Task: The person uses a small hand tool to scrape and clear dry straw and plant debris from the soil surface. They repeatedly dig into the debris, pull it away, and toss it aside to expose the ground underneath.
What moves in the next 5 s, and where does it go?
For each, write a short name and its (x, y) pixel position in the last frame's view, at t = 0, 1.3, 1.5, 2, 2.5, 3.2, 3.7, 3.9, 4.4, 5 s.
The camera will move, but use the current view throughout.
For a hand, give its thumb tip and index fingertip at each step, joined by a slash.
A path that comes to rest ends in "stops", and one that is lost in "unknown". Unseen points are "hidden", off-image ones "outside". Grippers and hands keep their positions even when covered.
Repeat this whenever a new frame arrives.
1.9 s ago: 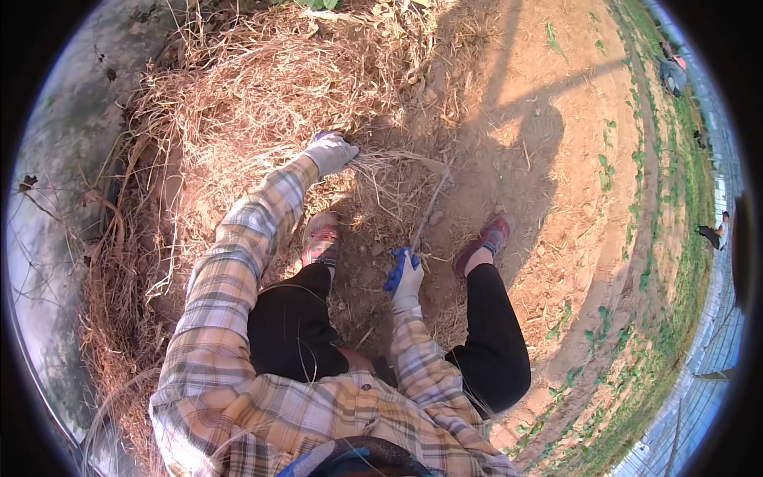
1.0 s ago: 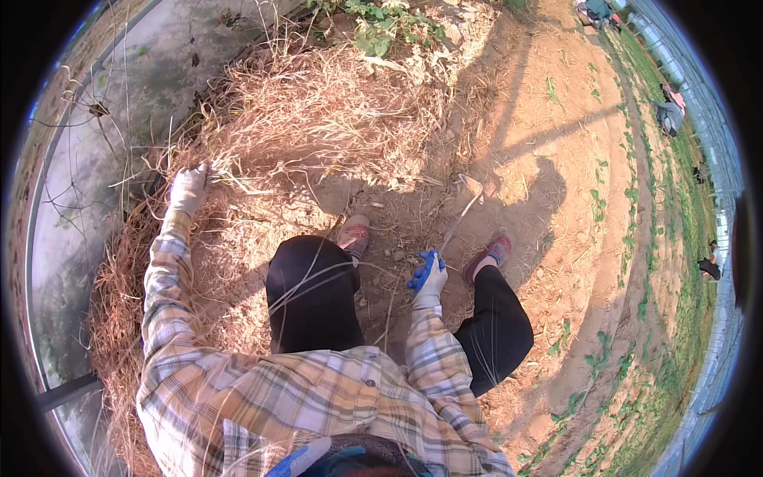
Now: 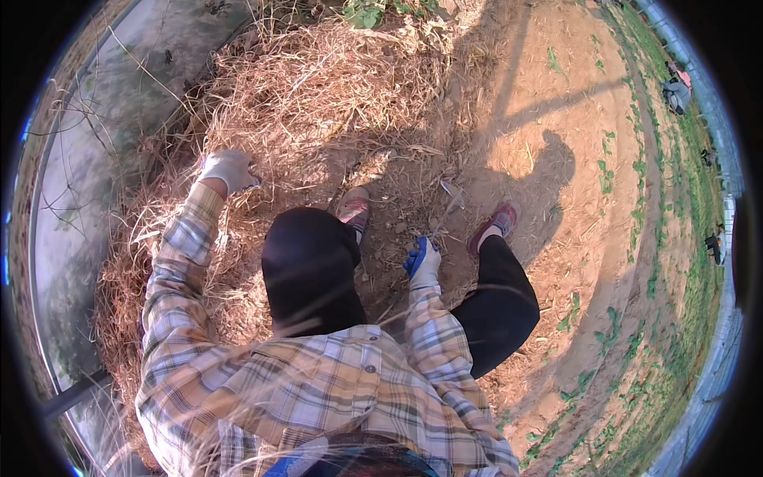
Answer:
small metal hand hoe: (442, 221) (440, 225) (444, 226) (462, 211) (478, 201) (477, 196) (472, 194) (474, 193) (468, 189) (467, 187)
bunch of dry straw: hidden hidden hidden hidden (373, 121) (372, 126) (334, 127) (270, 129) (189, 180) hidden
left hand: (258, 183)/(245, 166) (164, 181)/(168, 161) (271, 235)/(275, 213) (205, 228)/(198, 224) (376, 157)/(395, 151) (381, 152)/(381, 149) (335, 149)/(334, 140) (264, 147)/(258, 131) (194, 202)/(186, 185) (384, 169)/(388, 156)
right hand: (427, 236)/(420, 240) (432, 238)/(430, 242) (435, 240)/(437, 239) (454, 219)/(460, 221) (476, 201)/(480, 212) (473, 192)/(480, 205) (470, 190)/(477, 203) (470, 190)/(478, 204) (469, 187)/(473, 201) (464, 185)/(472, 198)

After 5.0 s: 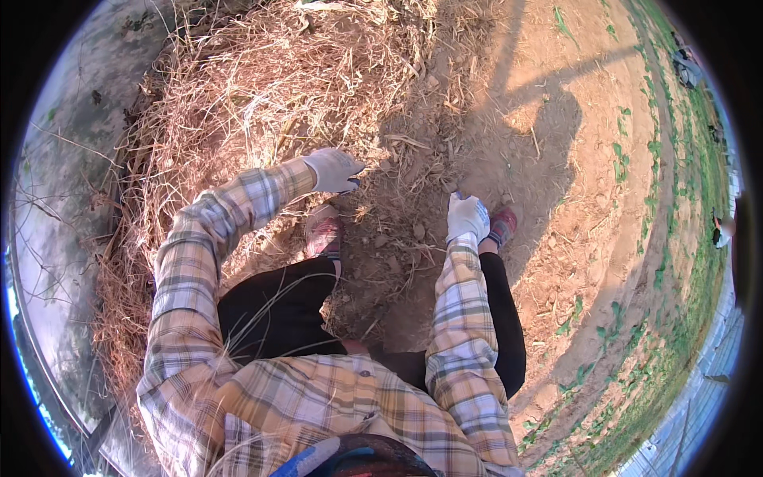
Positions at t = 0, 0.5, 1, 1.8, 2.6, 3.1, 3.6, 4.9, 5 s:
small metal hand hoe: (459, 194) (464, 195) (456, 191) (460, 193) (457, 193) (439, 186) (457, 200) (442, 236) (457, 229)
tangle of dry straw and stalks: hidden (310, 115) (310, 115) (297, 116) (177, 156) (146, 292) (175, 215) (153, 232) (153, 232)
left hand: (355, 184)/(360, 163) (404, 156)/(395, 148) (361, 190)/(363, 178) (304, 134)/(294, 132) (156, 198)/(150, 192) (140, 324)/(136, 330) (178, 234)/(166, 231) (139, 353)/(153, 297) (130, 301)/(144, 242)
right hand: (454, 193)/(465, 206) (455, 195)/(466, 208) (451, 192)/(463, 206) (455, 191)/(467, 207) (448, 190)/(461, 204) (435, 190)/(448, 199) (450, 204)/(461, 215) (434, 240)/(435, 243) (435, 238)/(434, 242)

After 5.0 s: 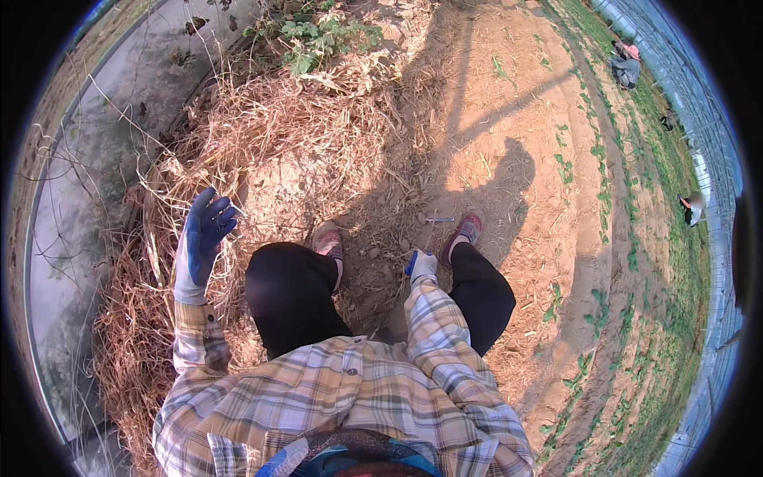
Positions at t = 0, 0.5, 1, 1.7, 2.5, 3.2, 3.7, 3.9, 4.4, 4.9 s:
small metal hand hoe: (430, 238) (421, 227) (416, 223) (474, 225) (450, 202) (470, 152) (441, 139) (442, 149) (445, 171) (409, 189)
left hand: (190, 224)/(205, 196) (163, 271)/(156, 278) (167, 239)/(154, 215) (362, 249)/(363, 199) (345, 213)/(339, 185) (392, 140)/(381, 132) (383, 169)/(375, 151) (353, 144)/(350, 123) (392, 188)/(390, 162) (377, 176)/(383, 149)
right hand: (414, 248)/(413, 252) (413, 246)/(412, 251) (417, 237)/(405, 235) (487, 223)/(475, 205) (456, 196)/(441, 190) (466, 155)/(456, 150) (441, 162)/(426, 164) (441, 162)/(425, 165) (440, 183)/(434, 186) (408, 205)/(405, 210)

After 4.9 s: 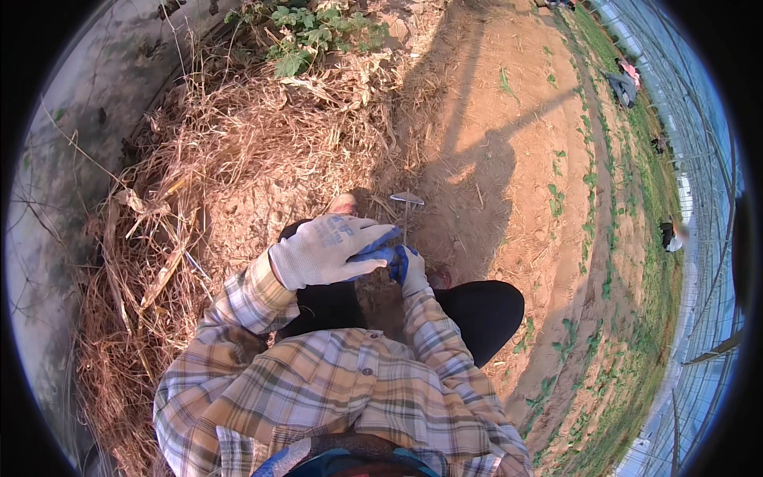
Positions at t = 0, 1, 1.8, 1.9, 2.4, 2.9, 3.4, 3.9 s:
small metal hand hoe: (404, 227) (402, 228) (415, 198) (415, 183) (403, 177) (394, 207) (405, 156) (405, 195)
left hand: (381, 268)/(391, 226) (349, 180)/(364, 151) (348, 163)/(348, 158) (348, 164)/(348, 159) (349, 164)/(351, 160) (349, 170)/(352, 154) (384, 185)/(396, 167) (369, 162)/(378, 149)
right hand: (401, 245)/(398, 248) (388, 247)/(388, 249) (400, 223)/(403, 219) (399, 204)/(401, 200) (398, 206)/(402, 203) (392, 242)/(398, 237) (407, 186)/(414, 181) (403, 222)/(409, 219)

